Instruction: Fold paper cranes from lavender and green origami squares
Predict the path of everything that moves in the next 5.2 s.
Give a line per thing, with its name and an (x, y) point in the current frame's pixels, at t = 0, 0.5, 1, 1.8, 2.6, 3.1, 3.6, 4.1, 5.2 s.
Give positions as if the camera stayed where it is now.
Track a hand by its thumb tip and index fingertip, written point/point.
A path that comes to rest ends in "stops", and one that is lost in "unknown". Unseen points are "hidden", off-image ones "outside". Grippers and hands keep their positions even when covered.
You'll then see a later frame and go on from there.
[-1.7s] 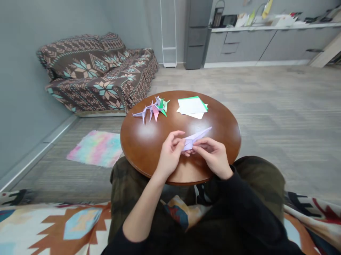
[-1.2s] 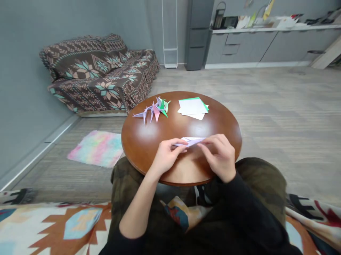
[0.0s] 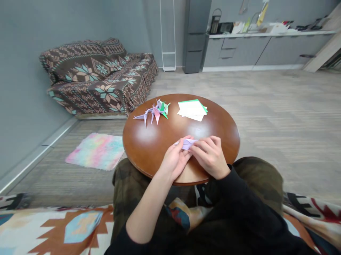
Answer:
partly folded lavender origami paper: (189, 144) (187, 145) (185, 146) (186, 145) (192, 146) (193, 147) (192, 147) (186, 151) (189, 158)
left hand: (184, 139)/(190, 137) (187, 144)/(192, 143) (184, 149)/(189, 142) (185, 143)/(188, 139) (185, 148)/(182, 148) (189, 149)/(183, 147) (184, 145)/(179, 138) (184, 143)/(185, 146) (192, 148)/(192, 152)
right hand: (193, 149)/(190, 151) (190, 151)/(188, 153) (189, 149)/(187, 152) (188, 149)/(188, 149) (189, 152)/(189, 149) (191, 151)/(192, 152) (189, 151)/(191, 149) (188, 149)/(190, 143) (191, 147)/(194, 139)

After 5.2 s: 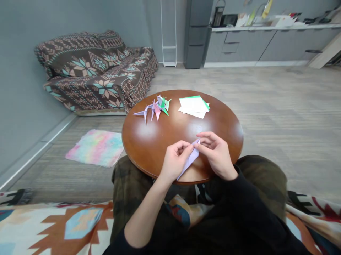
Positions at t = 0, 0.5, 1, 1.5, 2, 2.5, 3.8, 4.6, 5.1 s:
partly folded lavender origami paper: (191, 157) (192, 157) (190, 155) (192, 159) (193, 162) (192, 162) (194, 155) (188, 140) (183, 144)
left hand: (195, 146)/(195, 151) (197, 149)/(196, 151) (194, 146)/(194, 147) (197, 150)/(196, 152) (197, 151)/(198, 151) (197, 151)/(197, 153) (198, 151)/(195, 148) (192, 141)/(163, 123) (189, 143)/(167, 127)
right hand: (194, 145)/(196, 137) (195, 144)/(200, 138) (199, 142)/(200, 143) (194, 147)/(196, 148) (195, 146)/(199, 151) (194, 148)/(197, 148) (203, 139)/(202, 146) (198, 139)/(199, 142) (192, 147)/(193, 149)

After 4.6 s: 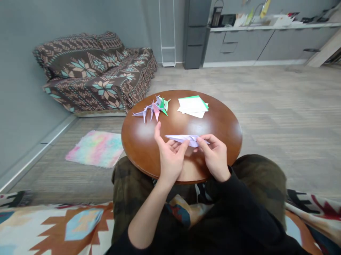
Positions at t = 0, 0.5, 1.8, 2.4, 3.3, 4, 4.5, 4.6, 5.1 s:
partly folded lavender origami paper: (186, 140) (182, 144) (182, 146) (190, 134) (185, 137) (183, 136) (179, 138) (180, 139) (182, 139)
left hand: (190, 140)/(162, 124) (188, 143)/(166, 128) (187, 142)/(171, 135) (183, 140)/(166, 127) (189, 144)/(190, 145) (190, 144)/(187, 143) (185, 143)/(185, 133) (187, 144)/(187, 134) (190, 145)/(188, 136)
right hand: (196, 139)/(198, 141) (191, 146)/(192, 149) (188, 148)/(190, 150) (199, 140)/(200, 141) (196, 145)/(197, 148) (195, 143)/(202, 141) (193, 142)/(200, 135) (194, 141)/(202, 133) (195, 141)/(203, 137)

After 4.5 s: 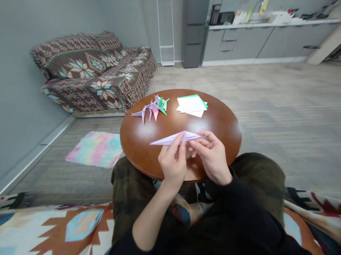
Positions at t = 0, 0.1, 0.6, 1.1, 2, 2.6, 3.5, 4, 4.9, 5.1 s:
partly folded lavender origami paper: (177, 138) (178, 139) (180, 139) (179, 142) (180, 141) (177, 139) (177, 139) (183, 132) (179, 133) (175, 134)
left hand: (183, 143)/(183, 133) (184, 144)/(184, 134) (188, 145)/(186, 135) (187, 146)/(190, 137) (191, 143)/(187, 136) (190, 144)/(187, 141) (193, 144)/(190, 142) (191, 148)/(192, 144) (190, 146)/(189, 143) (191, 145)/(189, 143)
right hand: (191, 142)/(198, 135) (191, 141)/(200, 133) (193, 141)/(201, 136) (193, 142)/(199, 136) (199, 139)/(201, 138) (195, 144)/(195, 143) (194, 145)/(196, 146) (194, 152)/(194, 157) (190, 151)/(193, 155) (193, 147)/(195, 152)

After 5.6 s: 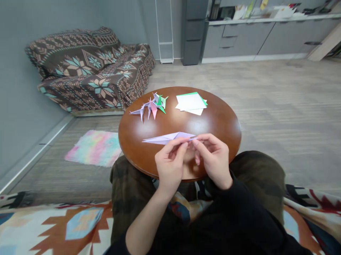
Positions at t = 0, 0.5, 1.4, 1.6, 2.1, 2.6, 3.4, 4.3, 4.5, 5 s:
partly folded lavender origami paper: (172, 138) (192, 142) (192, 156) (191, 156) (190, 155) (190, 156) (191, 155) (193, 156) (193, 156) (196, 157)
left hand: (187, 143)/(189, 140) (185, 146)/(185, 137) (198, 143)/(195, 141) (196, 141)/(195, 141) (194, 139)/(192, 139) (192, 139)/(191, 139) (192, 141)/(191, 141) (193, 144)/(200, 140) (194, 144)/(198, 140) (190, 141)/(191, 144)
right hand: (192, 141)/(194, 143) (206, 135)/(206, 137) (193, 145)/(194, 149) (192, 146)/(194, 150) (189, 147)/(192, 148) (189, 147)/(192, 149) (192, 147)/(195, 150) (196, 138)/(196, 143) (195, 139)/(197, 144) (193, 146)/(193, 149)

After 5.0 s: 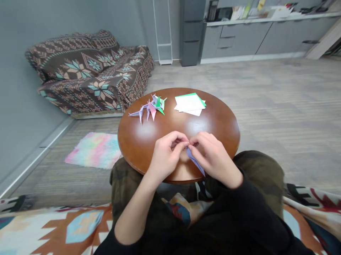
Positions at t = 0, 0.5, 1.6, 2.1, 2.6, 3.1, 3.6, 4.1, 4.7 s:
partly folded lavender origami paper: (194, 159) (195, 153) (190, 152) (189, 150) (185, 151) (190, 154) (184, 153) (187, 154) (182, 161)
left hand: (188, 142)/(189, 145) (193, 142)/(193, 144) (186, 139)/(186, 143) (187, 139)/(185, 140) (177, 134)/(174, 139) (187, 139)/(187, 141) (177, 134)/(174, 137) (188, 142)/(185, 150) (195, 152)/(192, 154)
right hand: (191, 147)/(191, 151) (191, 145)/(194, 148) (187, 145)/(189, 150) (187, 144)/(188, 148) (185, 146)/(186, 150) (187, 146)/(189, 149) (184, 147)/(186, 151) (186, 148)/(187, 153) (186, 144)/(185, 139)

